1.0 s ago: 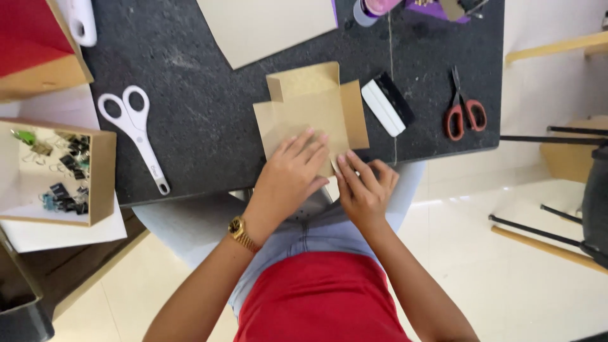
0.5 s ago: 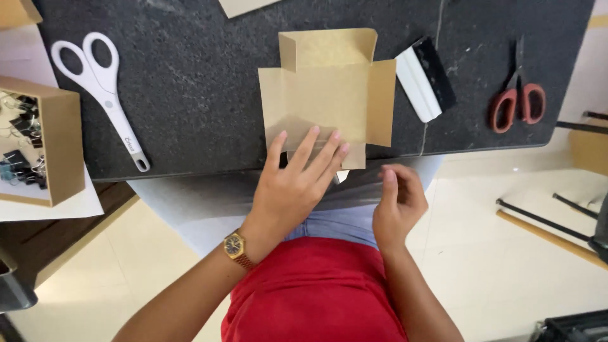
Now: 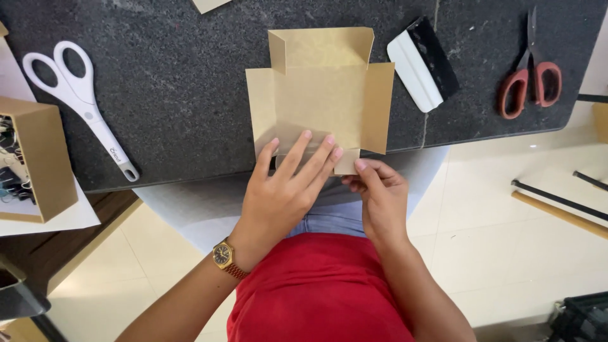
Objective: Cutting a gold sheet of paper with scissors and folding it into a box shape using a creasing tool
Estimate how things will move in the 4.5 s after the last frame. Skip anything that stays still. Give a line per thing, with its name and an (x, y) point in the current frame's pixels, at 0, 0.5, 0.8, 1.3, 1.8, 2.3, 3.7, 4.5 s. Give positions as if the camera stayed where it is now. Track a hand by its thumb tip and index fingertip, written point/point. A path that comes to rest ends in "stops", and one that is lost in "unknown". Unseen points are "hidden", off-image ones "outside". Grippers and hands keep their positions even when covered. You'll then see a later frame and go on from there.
gold paper box blank: (319, 105) (320, 107) (303, 89) (298, 92) (301, 94) (307, 94) stops
black and white creasing tool: (423, 65) (423, 65) (423, 65) (439, 90) (383, 141) (387, 156) (420, 170) (381, 140)
right hand: (358, 164)/(352, 164) (357, 163)/(353, 164) (400, 144)/(391, 150) (427, 99)/(447, 82) (380, 143)/(359, 142) (378, 159)/(358, 158) (413, 179)/(423, 161) (366, 147)/(379, 124)

